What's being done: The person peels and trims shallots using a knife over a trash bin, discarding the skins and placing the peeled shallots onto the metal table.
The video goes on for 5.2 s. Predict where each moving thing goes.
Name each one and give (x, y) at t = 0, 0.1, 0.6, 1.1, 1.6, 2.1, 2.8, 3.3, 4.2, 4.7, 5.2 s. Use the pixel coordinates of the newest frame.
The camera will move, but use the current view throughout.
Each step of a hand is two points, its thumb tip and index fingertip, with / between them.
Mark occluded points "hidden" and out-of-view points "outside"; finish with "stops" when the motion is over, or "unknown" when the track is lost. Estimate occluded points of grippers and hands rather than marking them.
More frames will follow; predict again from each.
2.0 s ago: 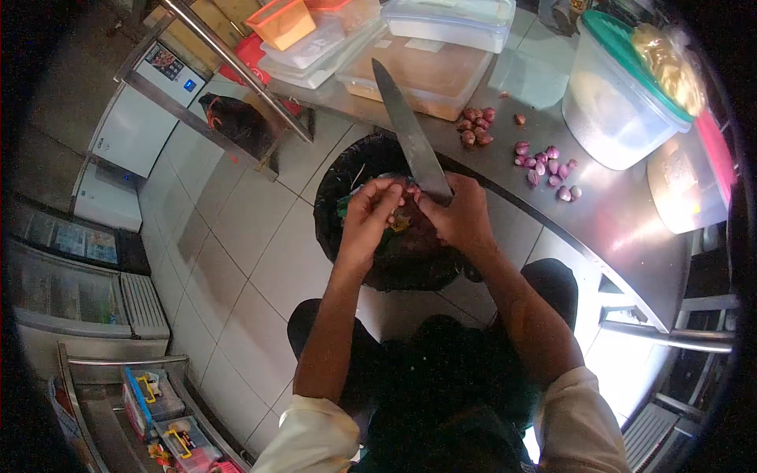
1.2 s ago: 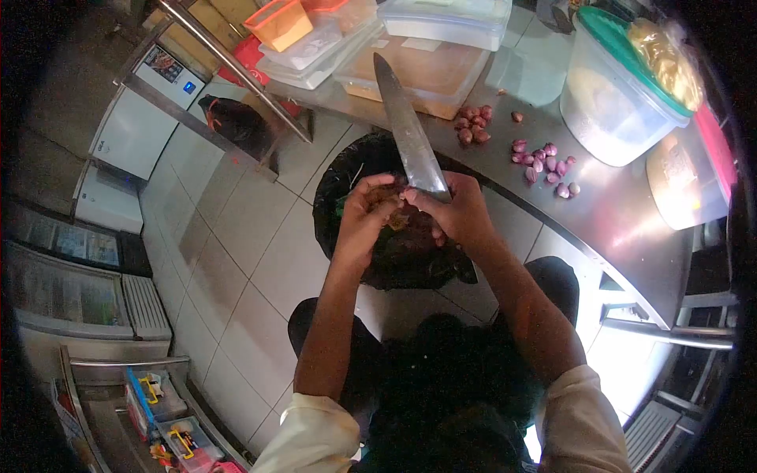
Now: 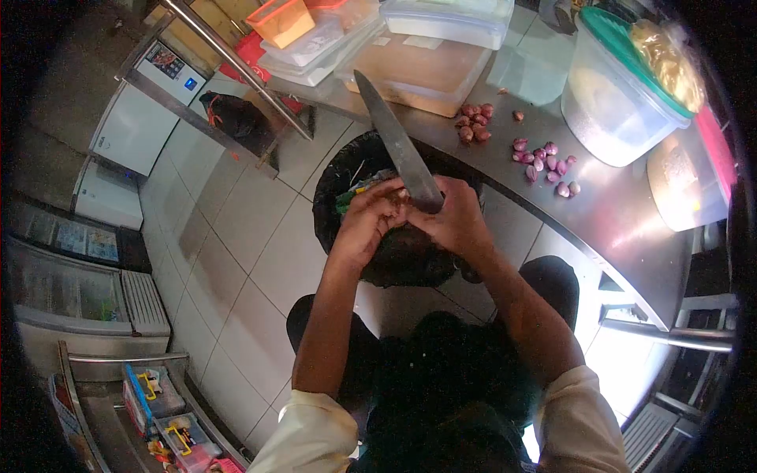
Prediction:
large kitchen knife: (402, 151) (399, 154) (410, 136) (411, 130) (420, 126) (399, 138) (381, 140) (398, 130) (384, 130) (374, 136) (371, 141)
purple shallot: (400, 199) (399, 200) (409, 189) (406, 186) (403, 185) (395, 183) (405, 188) (400, 179) stops
left hand: (392, 196)/(402, 180) (396, 201)/(403, 177) (402, 191)/(403, 177) (399, 186)/(401, 170) (397, 183)/(408, 177) (384, 177)/(395, 172) (397, 182)/(403, 184) (390, 179)/(395, 166) (395, 182)/(400, 169) (392, 181)/(395, 172) (396, 185)/(395, 175)
right hand: (410, 201)/(417, 189) (409, 207)/(417, 192) (412, 185)/(419, 190) (413, 182)/(418, 187) (416, 181)/(425, 181) (427, 190)/(431, 175) (421, 195)/(422, 182) (427, 184)/(431, 178) (419, 189)/(425, 177) (420, 189)/(422, 179) (417, 194)/(420, 180)

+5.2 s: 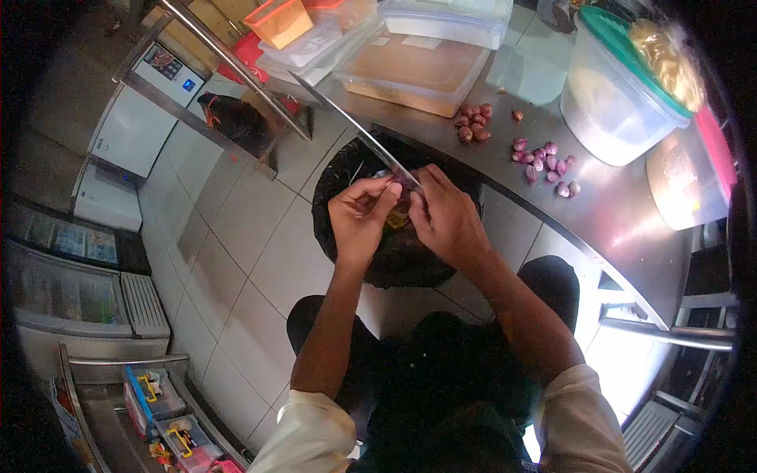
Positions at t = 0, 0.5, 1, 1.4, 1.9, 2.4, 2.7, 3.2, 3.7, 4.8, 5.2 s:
large kitchen knife: (370, 142) (373, 138) (401, 119) (392, 125) (404, 125) (376, 146) (370, 147) (377, 133) (386, 131) (420, 126) (424, 122)
right hand: (417, 195)/(419, 181) (420, 196)/(422, 179) (427, 187)/(429, 170) (423, 191)/(432, 178) (432, 181)/(435, 171) (418, 198)/(420, 180) (416, 200)/(416, 183) (416, 194)/(421, 178) (421, 193)/(425, 179) (428, 183)/(429, 170) (424, 183)/(426, 174)

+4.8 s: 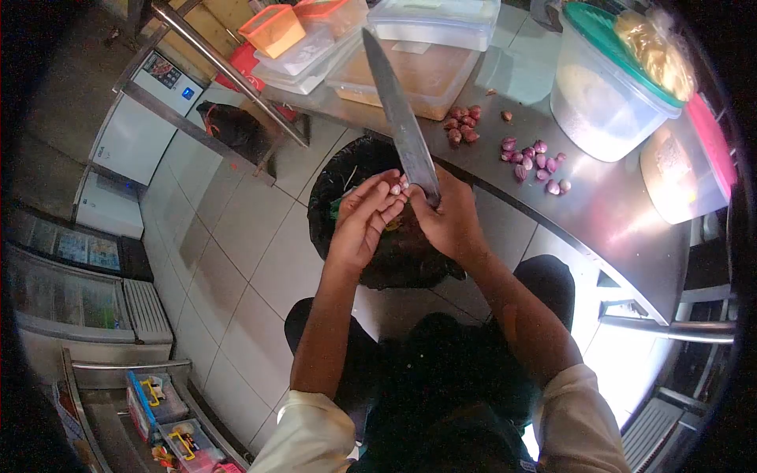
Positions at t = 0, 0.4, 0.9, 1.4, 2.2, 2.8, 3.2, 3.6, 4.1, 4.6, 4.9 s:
large kitchen knife: (406, 130) (410, 125) (412, 121) (391, 135) (377, 137) (384, 131) (414, 122) (426, 121) stops
left hand: (385, 184)/(393, 168) (388, 190)/(393, 175) (397, 196)/(398, 179) (382, 189)/(382, 173) (387, 192)/(386, 176) (388, 190)/(394, 180) (384, 189)/(395, 176) (383, 186)/(397, 177) (382, 184)/(391, 173) (388, 188)/(391, 177) (393, 192)/(394, 177)

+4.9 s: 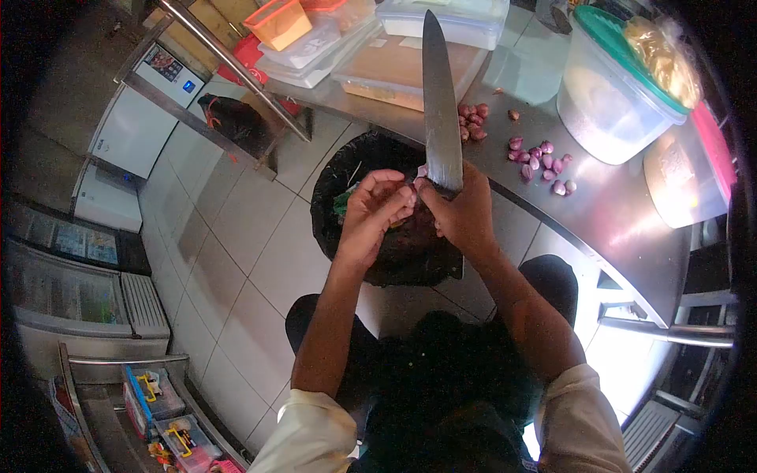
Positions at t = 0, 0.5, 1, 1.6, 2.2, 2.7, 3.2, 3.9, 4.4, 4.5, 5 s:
large kitchen knife: (441, 116) (440, 118) (445, 117) (423, 129) (398, 141) (434, 130) (422, 129) (365, 145) (360, 148) (359, 148) (356, 156)
purple shallot: (410, 190) (408, 190) (408, 187) (393, 186) (396, 199) (409, 182) (404, 186) (397, 188) (389, 188) stops
left hand: (401, 188)/(401, 173) (395, 184)/(400, 176) (395, 186)/(402, 175) (379, 178)/(389, 177) (387, 183)/(395, 183) (391, 187)/(403, 179) (394, 186)/(402, 178) (388, 183)/(396, 181) (383, 181)/(390, 182) stops
right hand: (422, 181)/(429, 172) (421, 181)/(429, 173) (426, 177)/(435, 170) (428, 182)/(441, 177) (407, 195)/(424, 188) (414, 177)/(418, 178) (409, 184)/(411, 184) (417, 197)/(407, 169) (413, 199)/(402, 172) (412, 200)/(401, 172) (409, 205)/(397, 172)

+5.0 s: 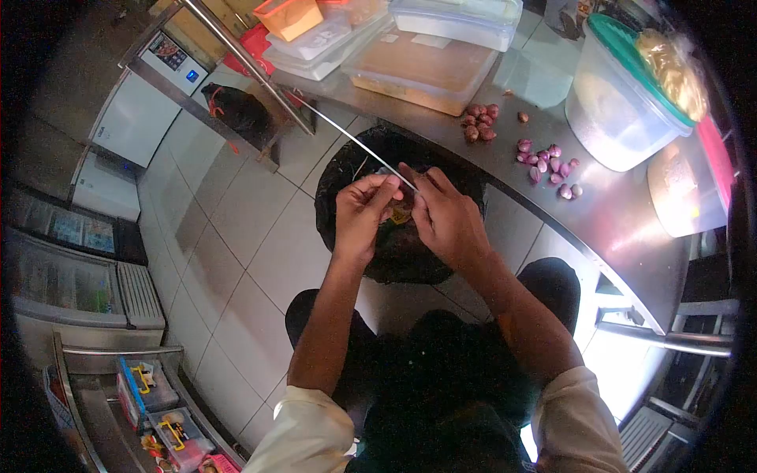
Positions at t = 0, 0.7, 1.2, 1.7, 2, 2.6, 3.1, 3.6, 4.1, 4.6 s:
large kitchen knife: (367, 149) (366, 149) (365, 149) (408, 133) (403, 134) (397, 143) (416, 145) (385, 172) hidden hidden
purple shallot: (397, 187) (409, 192) (407, 195) (393, 184) (382, 192) (381, 199) (375, 188) (544, 161) (549, 181) (554, 201)
left hand: (392, 178)/(397, 181) (406, 191)/(409, 191) (404, 191)/(407, 191) (383, 180)/(394, 175) (376, 179)/(386, 176) (377, 182)/(391, 181) (368, 174)/(384, 175) (549, 160)/(548, 158) (555, 131)/(551, 123) (530, 116)/(532, 108)
right hand: (418, 201)/(408, 167) (419, 200)/(418, 177) (416, 198)/(419, 178) (431, 181)/(438, 177) (429, 182)/(433, 170) (423, 194)/(428, 181) (432, 189)/(439, 178) (406, 215)/(413, 192) (416, 214)/(421, 185) (421, 213)/(424, 200)

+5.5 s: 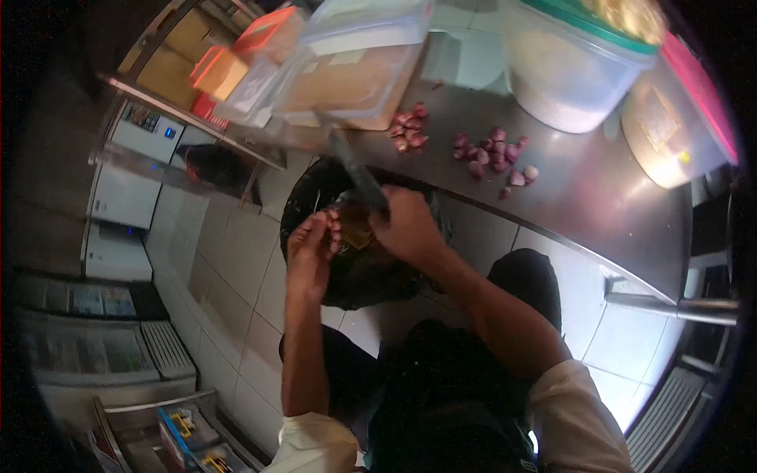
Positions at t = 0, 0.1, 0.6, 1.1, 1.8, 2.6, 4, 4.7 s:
large kitchen knife: (356, 171) (353, 168) (318, 187) (305, 192) (304, 187) (311, 179) (308, 191) (310, 186)
small reddish-brown shallot: (330, 216) (330, 222) (345, 223) (343, 229) (348, 230) stops
left hand: (322, 212)/(330, 213) (318, 220)/(328, 216) (333, 225)/(338, 211) (329, 226)/(333, 218) (341, 235)/(337, 230) (334, 234)/(339, 219) stops
right hand: (373, 210)/(377, 200) (371, 209)/(372, 198) (351, 229)/(348, 216) (348, 235)/(349, 220) (351, 236)/(353, 219) (352, 232)/(355, 220) (356, 240)/(356, 224) (356, 240)/(357, 221)

